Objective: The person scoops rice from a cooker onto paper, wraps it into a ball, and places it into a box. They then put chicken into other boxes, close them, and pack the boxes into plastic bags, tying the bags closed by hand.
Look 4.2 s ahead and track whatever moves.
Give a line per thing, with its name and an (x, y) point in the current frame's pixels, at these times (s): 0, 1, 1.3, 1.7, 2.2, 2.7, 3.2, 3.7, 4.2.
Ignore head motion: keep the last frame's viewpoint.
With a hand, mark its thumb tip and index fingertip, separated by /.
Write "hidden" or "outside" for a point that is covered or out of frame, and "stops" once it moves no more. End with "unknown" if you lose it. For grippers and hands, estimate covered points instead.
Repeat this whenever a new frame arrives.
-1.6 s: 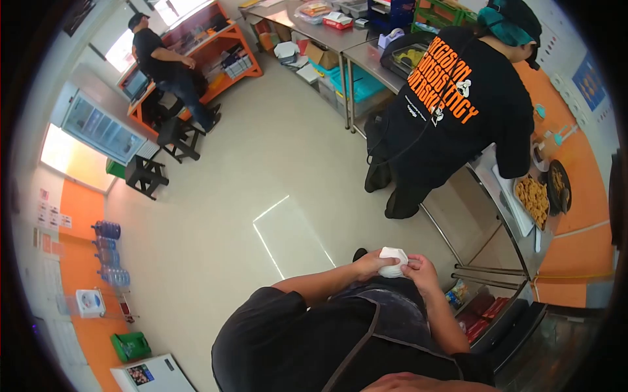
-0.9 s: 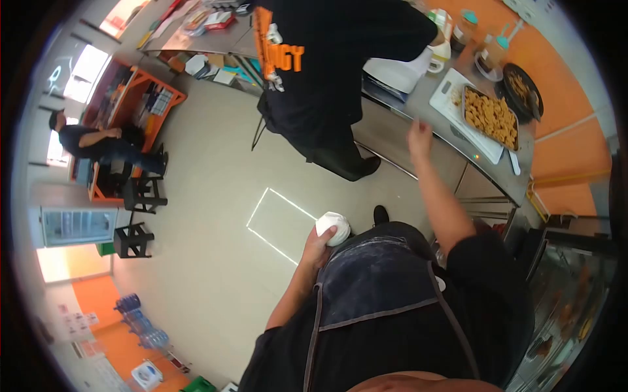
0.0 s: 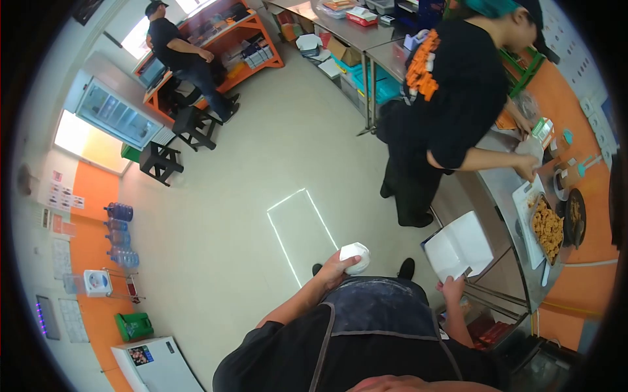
paper-wrapped rice ball: (354, 258) (307, 145) (359, 110) (432, 99) (437, 110) (445, 113) (448, 115) (451, 115) (468, 114)
white meal box with red trim: (458, 250) (289, 112) (351, 76) (427, 68) (438, 78) (450, 84) (454, 89) (459, 96) (475, 98)
small yellow, green and orange carton: hidden (483, 106) (483, 106) (483, 106) (483, 106) (483, 106) (483, 106) (484, 101) (503, 71)
left hand: (359, 255)/(361, 246) (319, 145)/(318, 145) (365, 114)/(367, 113) (433, 102)/(426, 95) (444, 58)/(451, 57) (449, 68)/(459, 68) (459, 70)/(464, 70) (487, 118)/(490, 118) (498, 85)/(499, 83)
right hand: (449, 273)/(453, 268) (329, 157)/(336, 143) (368, 128)/(375, 124) (437, 120)/(436, 120) (445, 123)/(446, 126) (453, 127)/(452, 129) (458, 128)/(454, 131) (453, 131)/(453, 139) (468, 128)/(464, 134)

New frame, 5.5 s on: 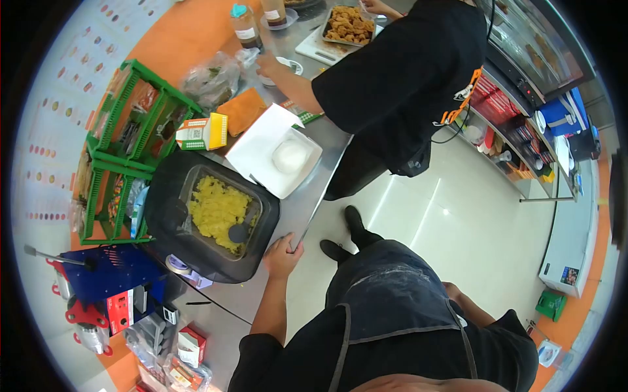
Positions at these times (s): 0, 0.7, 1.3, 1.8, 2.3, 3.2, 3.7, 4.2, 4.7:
round white kitchen scale: (539, 122) (539, 122) (539, 122) (539, 122) (536, 120) (507, 96) (473, 65) (447, 61) (444, 57)
left hand: (301, 242)/(293, 233) (310, 236)/(300, 226) (408, 208)/(405, 208) (464, 170)/(461, 170) (461, 230)/(457, 232) (470, 184)/(468, 185) (469, 192)/(467, 194) (493, 165)/(490, 167) (451, 158)/(447, 161)
right hand: (432, 285)/(429, 285) (445, 294)/(441, 288) (484, 237)/(484, 232) (519, 182)/(518, 181) (534, 119)/(540, 119) (512, 88)/(498, 86) (477, 54)/(457, 60) (448, 54)/(435, 69) (449, 42)/(428, 50)

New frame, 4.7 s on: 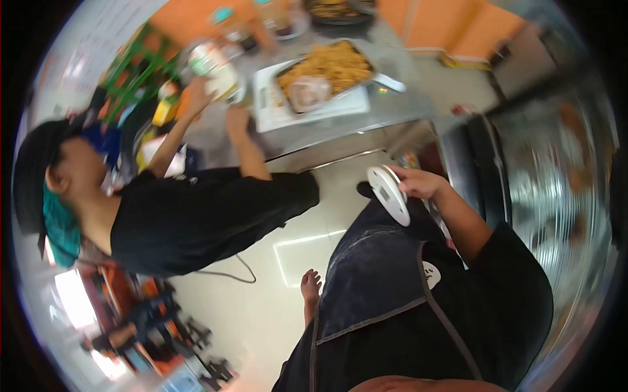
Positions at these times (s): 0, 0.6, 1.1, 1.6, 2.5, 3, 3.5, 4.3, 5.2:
round white kitchen scale: (389, 195) (435, 336) (448, 362) (459, 366) stops
left hand: (311, 270)/(312, 267) (315, 266)/(314, 265) (374, 278)/(374, 272) (336, 321)/(338, 318) (422, 389)/(424, 383) (456, 385)/(465, 380) (457, 386)/(456, 382) (455, 380)/(458, 376) (385, 384)/(389, 380)
right hand: (401, 187)/(378, 170) (451, 346)/(444, 331) (449, 366)/(461, 369) (442, 378)/(448, 378) outside/(459, 391) outside outside (457, 391)/(471, 386) outside

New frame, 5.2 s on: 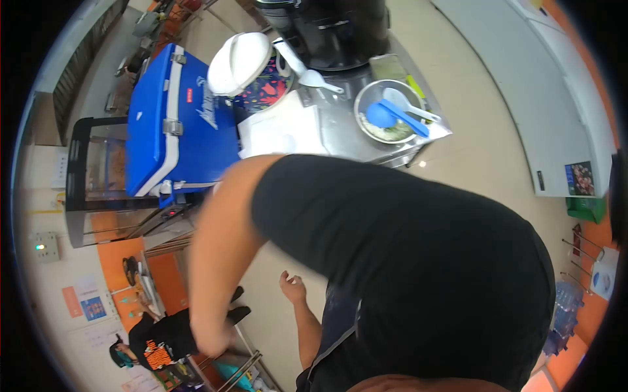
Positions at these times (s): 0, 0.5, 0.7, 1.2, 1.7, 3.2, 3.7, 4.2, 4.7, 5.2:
metal bowl with rice and scoops: (390, 113) (390, 113) (390, 113) (390, 113) (381, 138) (404, 153) hidden hidden hidden hidden
large black rice cooker: (329, 27) (329, 27) (329, 27) (329, 27) (329, 27) (329, 27) (329, 27) (316, 11) (315, 14) (325, 20)
left hand: (294, 277)/(285, 272) (357, 321)/(355, 320) (367, 313)/(366, 312) (372, 177)/(367, 175) (386, 169)/(383, 165) (385, 156)/(385, 158) (394, 205)/(380, 214) (342, 20)/(282, 40) (343, 27)/(283, 44) (360, 85)/(318, 100)
right hand: (237, 335)/(227, 328) (317, 334)/(311, 332) (367, 244)/(361, 239) (417, 79)/(414, 80) (408, 63)/(405, 58) (408, 158)/(404, 159) (420, 74)/(418, 71) outside outside outside

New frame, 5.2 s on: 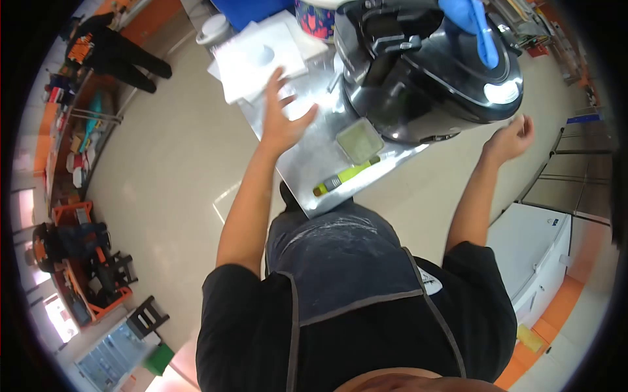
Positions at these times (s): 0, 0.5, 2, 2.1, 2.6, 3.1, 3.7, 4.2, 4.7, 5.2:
clear square seasoning container: (359, 140) (357, 142) (301, 123) (301, 123) hidden hidden hidden hidden hidden hidden
left hand: (313, 108)/(278, 70) (274, 300)/(274, 302) (159, 192)/(160, 191) (162, 194)/(163, 194) (159, 195)/(162, 198) (140, 173)/(143, 176) (136, 191)/(140, 195) (96, 172)/(98, 172) (126, 201)/(129, 204) (93, 200)/(96, 199)
right hand: (520, 116)/(522, 114) (353, 153)/(368, 131) (201, 122)/(207, 118) (189, 112)/(195, 109) (199, 28)/(204, 24) (227, 26)/(230, 25) (224, 31)/(230, 30) (170, 97)/(175, 95) (106, 121)/(108, 120) (83, 136)/(84, 136)

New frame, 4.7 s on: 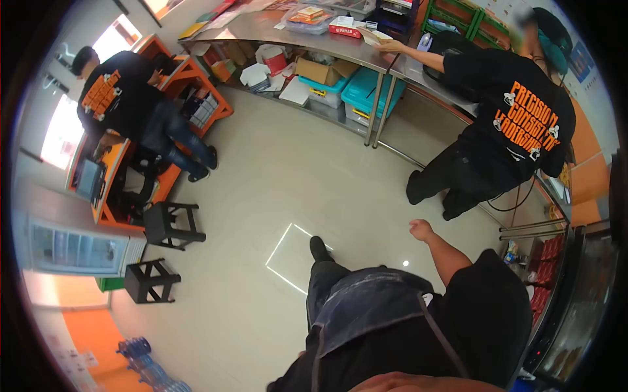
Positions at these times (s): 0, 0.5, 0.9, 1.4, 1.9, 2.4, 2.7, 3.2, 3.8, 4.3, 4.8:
small printed carton for chicken: (373, 37) (373, 37) (373, 37) (375, 38) (386, 42) (371, 39) (369, 35) (369, 32) (365, 43) stops
left hand: (315, 340)/(313, 343) (260, 230)/(263, 228) (282, 154)/(280, 163) (293, 88)/(292, 91) (342, 41)/(345, 42) (365, 45)/(367, 43) (374, 38)/(373, 34) (364, 36)/(370, 32) (353, 45)/(362, 43) (359, 48)/(356, 50) (358, 46)/(361, 42)
right hand: (411, 228)/(409, 223) (370, 166)/(370, 164) (380, 71)/(381, 65) (381, 54)/(382, 51) (383, 57)/(393, 57) (374, 54)/(392, 55) (382, 40)/(397, 43) (384, 40)/(393, 41) (380, 56)/(381, 54) (375, 51)/(378, 59) (376, 50)/(375, 56)

